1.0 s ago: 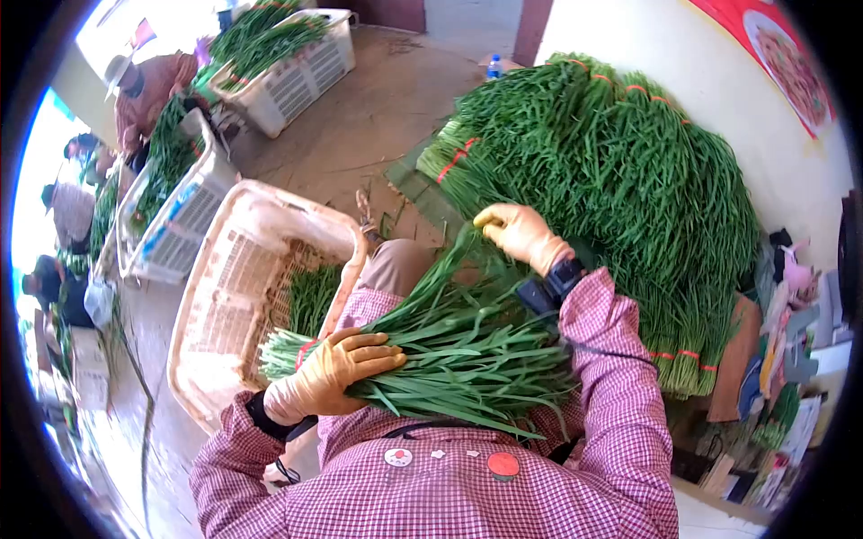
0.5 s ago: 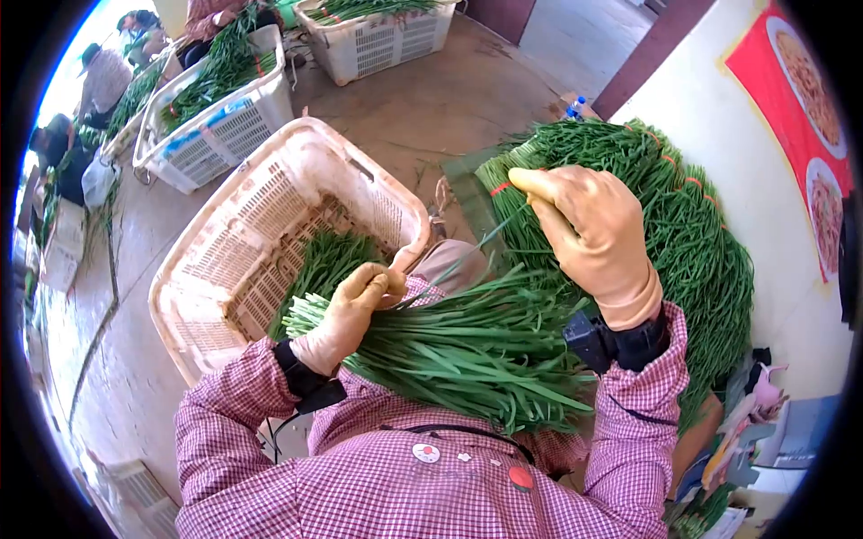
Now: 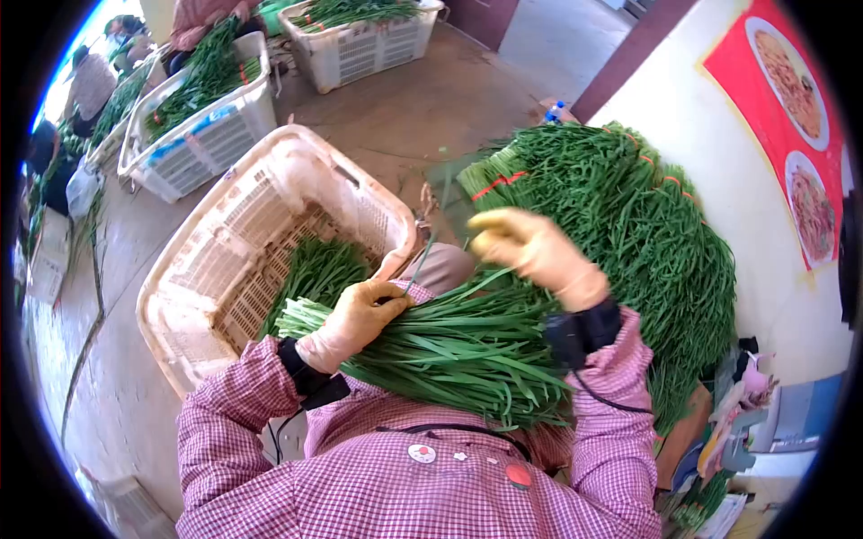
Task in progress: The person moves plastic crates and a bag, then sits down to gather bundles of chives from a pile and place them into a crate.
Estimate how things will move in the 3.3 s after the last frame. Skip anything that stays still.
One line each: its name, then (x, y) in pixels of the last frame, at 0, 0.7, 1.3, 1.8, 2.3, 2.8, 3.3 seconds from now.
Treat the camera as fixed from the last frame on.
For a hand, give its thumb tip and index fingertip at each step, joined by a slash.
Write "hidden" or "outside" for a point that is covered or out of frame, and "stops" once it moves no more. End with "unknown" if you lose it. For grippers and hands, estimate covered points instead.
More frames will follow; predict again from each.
banded bundle of green chives: (425, 344) (471, 320) (474, 358) (461, 352) (451, 329) (256, 225) (286, 290)
single loose chive leaf: (423, 259) (547, 386) (615, 453) hidden hidden hidden hidden
left hand: (406, 304)/(408, 300) (366, 282)/(384, 288) (419, 368)/(423, 307) (385, 385)/(418, 301) (385, 346)/(389, 307) (230, 257)/(224, 232) (257, 332)/(236, 306)
right hand: (482, 246)/(476, 220) (356, 323)/(361, 317) (635, 453)/(625, 448) (532, 537)/outside (587, 438)/(594, 430) stops

